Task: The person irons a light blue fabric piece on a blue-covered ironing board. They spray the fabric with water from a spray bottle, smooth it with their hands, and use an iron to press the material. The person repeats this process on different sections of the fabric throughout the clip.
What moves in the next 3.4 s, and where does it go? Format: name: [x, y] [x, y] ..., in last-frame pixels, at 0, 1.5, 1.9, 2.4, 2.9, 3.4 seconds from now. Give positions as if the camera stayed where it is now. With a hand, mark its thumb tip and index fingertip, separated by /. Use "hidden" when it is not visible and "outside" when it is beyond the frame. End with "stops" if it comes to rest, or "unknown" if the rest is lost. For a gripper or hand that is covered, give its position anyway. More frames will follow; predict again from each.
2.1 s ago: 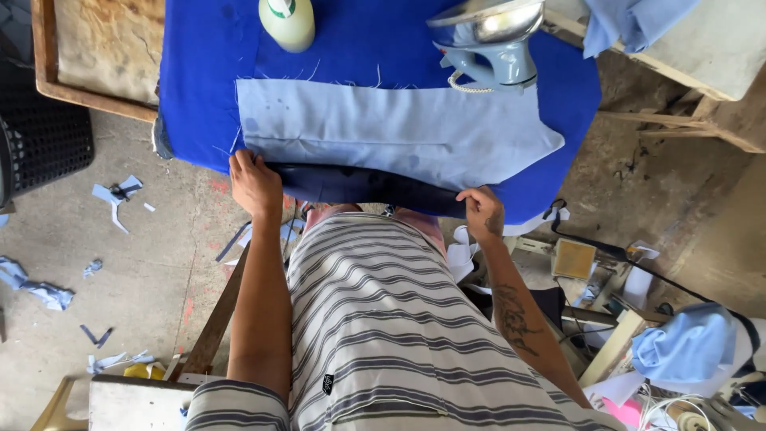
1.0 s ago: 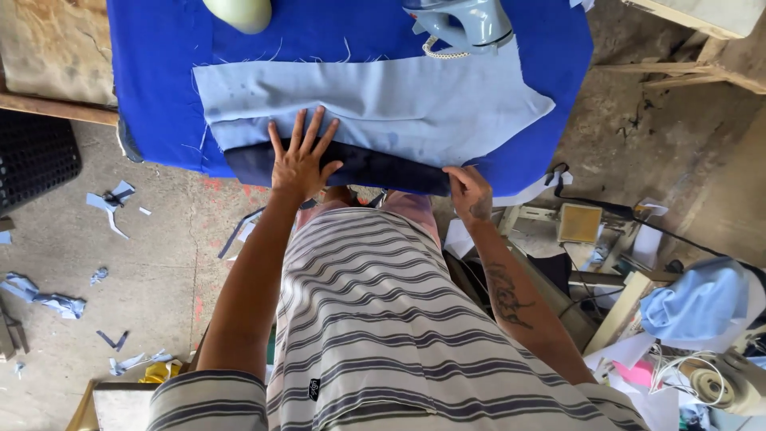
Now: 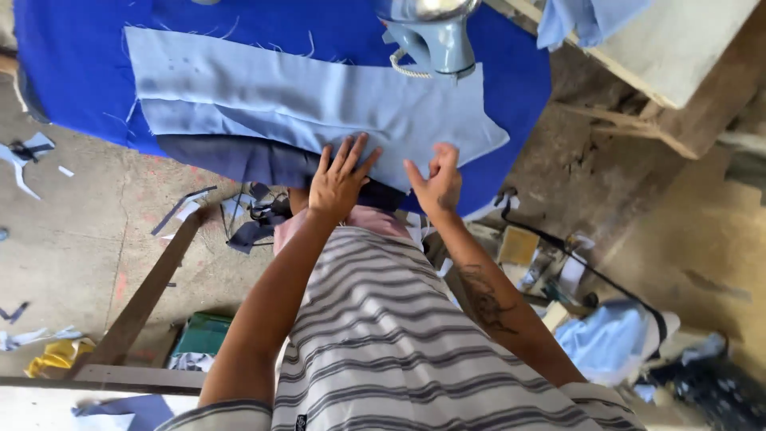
blue and chrome clothes iron: [431, 31] [421, 208] [406, 204] [400, 197] [386, 196] [382, 194]
left hand: [369, 174]/[380, 148] [368, 179]/[376, 146] [362, 171]/[361, 137] [335, 163]/[328, 128] [330, 185]/[331, 167] [193, 129]/[160, 139]
right hand: [405, 159]/[433, 148] [430, 221]/[448, 222] [411, 216]/[442, 222] [401, 205]/[437, 213] [385, 200]/[417, 208] [387, 203]/[415, 204]

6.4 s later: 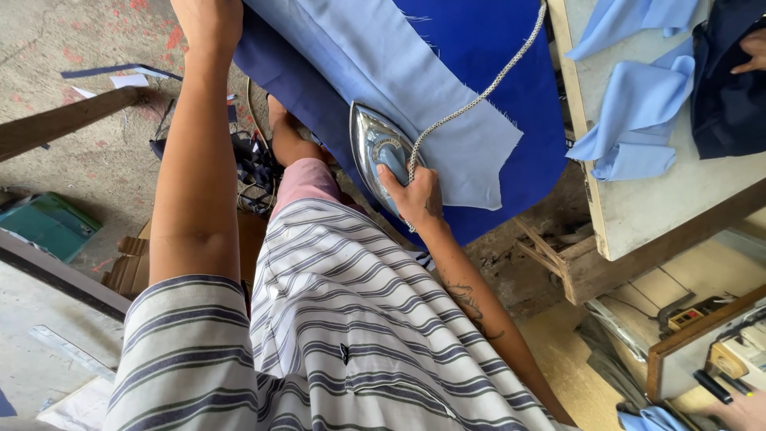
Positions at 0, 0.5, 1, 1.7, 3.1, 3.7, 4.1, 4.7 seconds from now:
light blue fabric piece with navy panel: hidden hidden [325, 43] [317, 26] outside outside outside outside
blue and chrome clothes iron: [383, 156] [366, 147] [348, 124] [320, 99] [235, 36] [191, 2] outside [269, 8]
right hand: [379, 160]/[398, 186] [368, 157]/[378, 167] [355, 141]/[367, 152] [334, 122]/[352, 131] [267, 69]/[294, 88] [233, 40]/[260, 56] [212, 24]/[244, 42] [316, 75]/[343, 90]

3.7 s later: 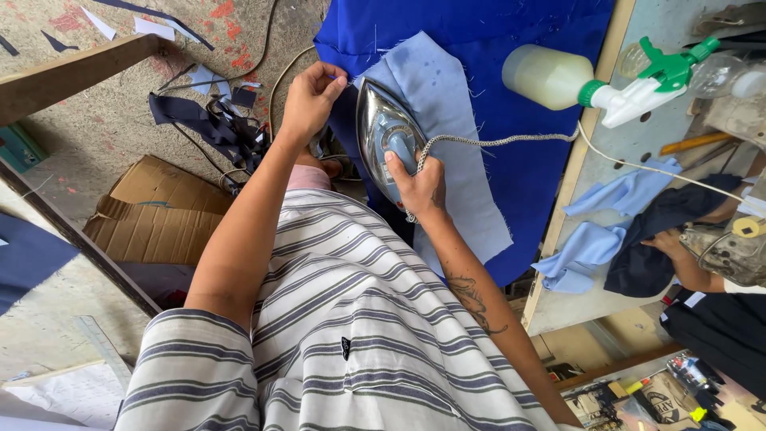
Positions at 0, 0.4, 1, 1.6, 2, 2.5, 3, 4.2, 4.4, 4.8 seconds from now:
light blue fabric piece with navy panel: [440, 138] [447, 144] [489, 170] [486, 226] [505, 237] [482, 224] [492, 239] [489, 241] [499, 247] [495, 235]
blue and chrome clothes iron: [390, 140] [382, 125] [468, 199] [611, 274] [577, 278] [570, 278] stops
left hand: [344, 79]/[345, 82] [310, 78]/[321, 86] [312, 45]/[318, 54] [368, 90]/[352, 82] [374, 97]/[365, 90] [375, 92]/[364, 94] [381, 82]/[370, 83] [409, 88]/[404, 83] [422, 95]/[415, 94] [406, 86]/[400, 82]
right hand: [389, 155]/[392, 160] [382, 141]/[386, 148] [452, 218]/[460, 227] [543, 271]/[564, 281] [530, 260]/[546, 270] [456, 269]/[461, 291] [426, 264]/[422, 268] [425, 267]/[426, 277] [429, 271]/[429, 279] [433, 266]/[434, 276]

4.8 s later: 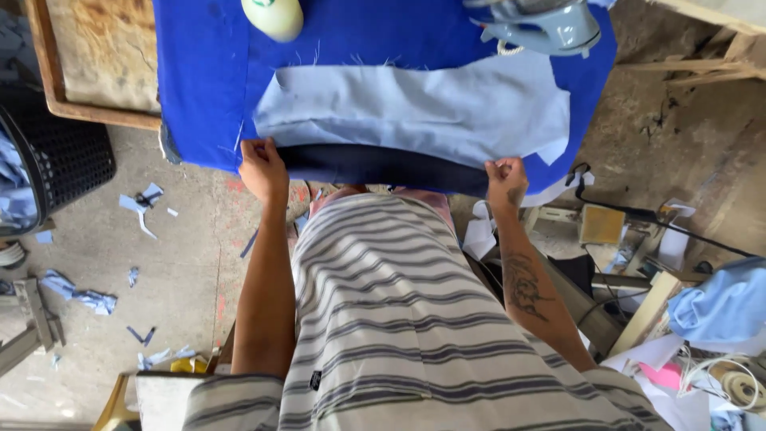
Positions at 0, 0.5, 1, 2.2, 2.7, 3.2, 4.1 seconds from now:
light blue fabric piece with navy panel: [407, 122] [402, 125] [407, 123] [411, 123] [420, 133] [431, 140] [431, 136]
blue and chrome clothes iron: [539, 23] [539, 23] [539, 23] [564, 28] [541, 182] [536, 197] [570, 192]
left hand: [269, 141]/[264, 146] [265, 146]/[264, 152] [297, 151]/[275, 145] [466, 181]/[474, 164] [469, 180]/[472, 163] [469, 181]/[473, 163] [483, 178]/[492, 160]
right hand: [487, 162]/[500, 165] [489, 160]/[499, 164] [510, 161]/[514, 170] [556, 22]/outside [545, 186]/[566, 190] [533, 204]/[565, 209] [565, 196]/[597, 206]

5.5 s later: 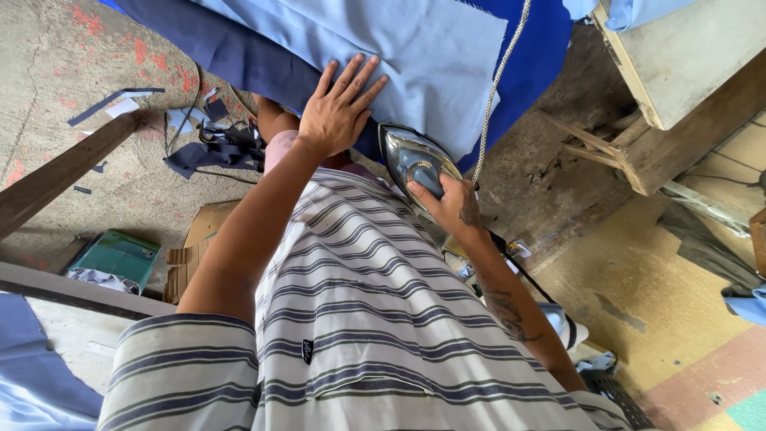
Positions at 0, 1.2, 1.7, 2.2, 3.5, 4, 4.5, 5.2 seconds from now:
light blue fabric piece with navy panel: [329, 42] [336, 45] [327, 41] [322, 40] hidden [283, 19] [277, 20] [265, 13]
blue and chrome clothes iron: [419, 170] [391, 142] [388, 140] [365, 115] [354, 110] [346, 107] [340, 106] [326, 93]
left hand: [372, 110]/[388, 75] [342, 93]/[347, 47] [325, 83]/[328, 33] [312, 72]/[318, 25] unknown
right hand: [411, 186]/[440, 200] [378, 157]/[405, 168] [378, 157]/[407, 168] [352, 130]/[386, 147] [345, 121]/[380, 143] [336, 122]/[370, 140] [333, 121]/[372, 138] [319, 110]/[360, 128]

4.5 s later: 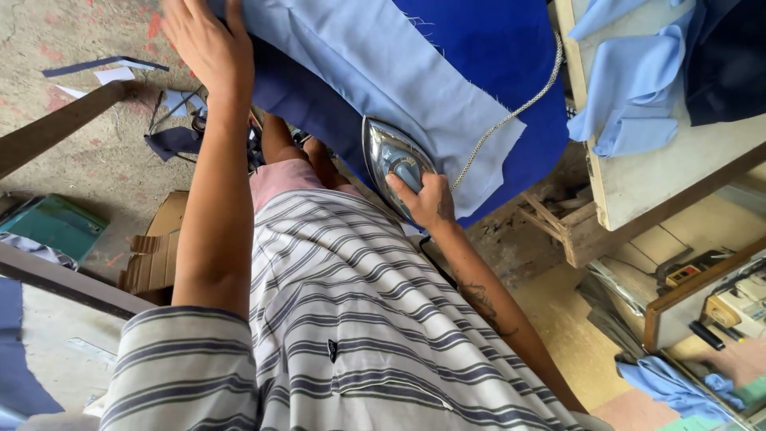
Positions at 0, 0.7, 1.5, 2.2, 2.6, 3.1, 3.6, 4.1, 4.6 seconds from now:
light blue fabric piece with navy panel: [365, 81] [367, 81] [356, 62] [371, 64] [370, 63] [370, 61] [373, 63] [365, 64] [366, 58]
blue and chrome clothes iron: [397, 165] [390, 152] [388, 150] [388, 140] [379, 133] [375, 129] [369, 127] [364, 120] [340, 103]
left hand: outside [357, 76]/[350, 21] [273, 7]/outside outside outside [268, 37]/[231, 41] [258, 25]/[242, 12] [254, 27]/[215, 25] [239, 16]/[215, 13]
right hand: [390, 177]/[416, 197] [382, 166]/[409, 187] [376, 163]/[400, 180] [373, 157]/[400, 176] [366, 150]/[397, 171] [361, 145]/[393, 166] [356, 142]/[390, 163] [349, 138]/[384, 157] [326, 122]/[367, 143]

